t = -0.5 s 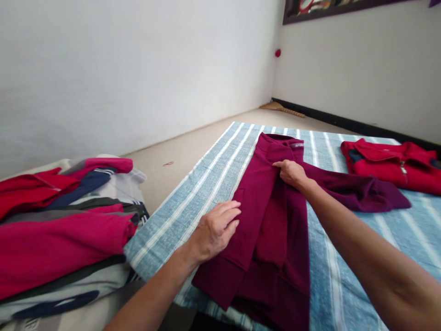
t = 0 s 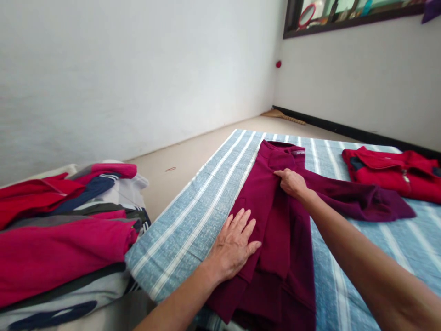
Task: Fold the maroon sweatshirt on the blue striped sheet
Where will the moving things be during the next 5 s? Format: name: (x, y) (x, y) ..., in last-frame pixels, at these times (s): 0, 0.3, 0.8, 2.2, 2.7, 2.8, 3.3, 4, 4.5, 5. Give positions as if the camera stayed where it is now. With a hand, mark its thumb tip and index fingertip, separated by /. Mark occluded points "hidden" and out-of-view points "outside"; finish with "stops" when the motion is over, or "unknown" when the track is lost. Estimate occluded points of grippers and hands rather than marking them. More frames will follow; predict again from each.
maroon sweatshirt: (276, 225) (275, 223) (275, 197) (275, 197) (275, 197) (275, 197) (277, 186) (276, 184) (278, 187) (280, 188)
left hand: (256, 244)/(256, 222) (255, 244)/(256, 223) (251, 242)/(254, 221) (247, 252)/(250, 239) (246, 250)/(249, 238) (244, 229)/(248, 221) (262, 171)/(267, 172) (266, 169)/(269, 167) (270, 181)/(271, 178) (271, 182)/(272, 182)
right hand: (283, 178)/(274, 172) (264, 190)/(259, 179) (253, 200)/(257, 184) (247, 219)/(252, 201) (250, 218)/(253, 202) (249, 218)/(252, 202) (254, 215)/(250, 202) (288, 175)/(280, 174) (287, 175)/(281, 174) (294, 177)/(288, 177)

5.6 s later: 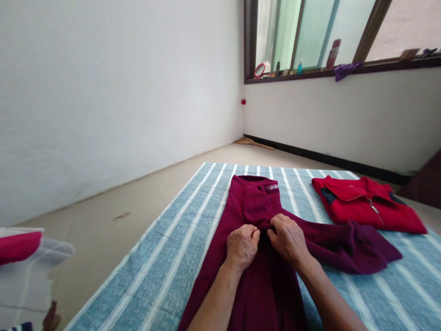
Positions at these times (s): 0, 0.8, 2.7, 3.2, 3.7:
maroon sweatshirt: (263, 248) (264, 252) (268, 253) (262, 258) (275, 246)
left hand: (257, 231)/(259, 234) (259, 234)/(258, 229) (258, 235)/(258, 228) (255, 233)/(254, 232) (256, 219)/(258, 211)
right hand: (272, 228)/(272, 230) (272, 239)/(270, 239) (301, 277)/(282, 256) (311, 268)/(294, 246) (379, 216)/(361, 202)

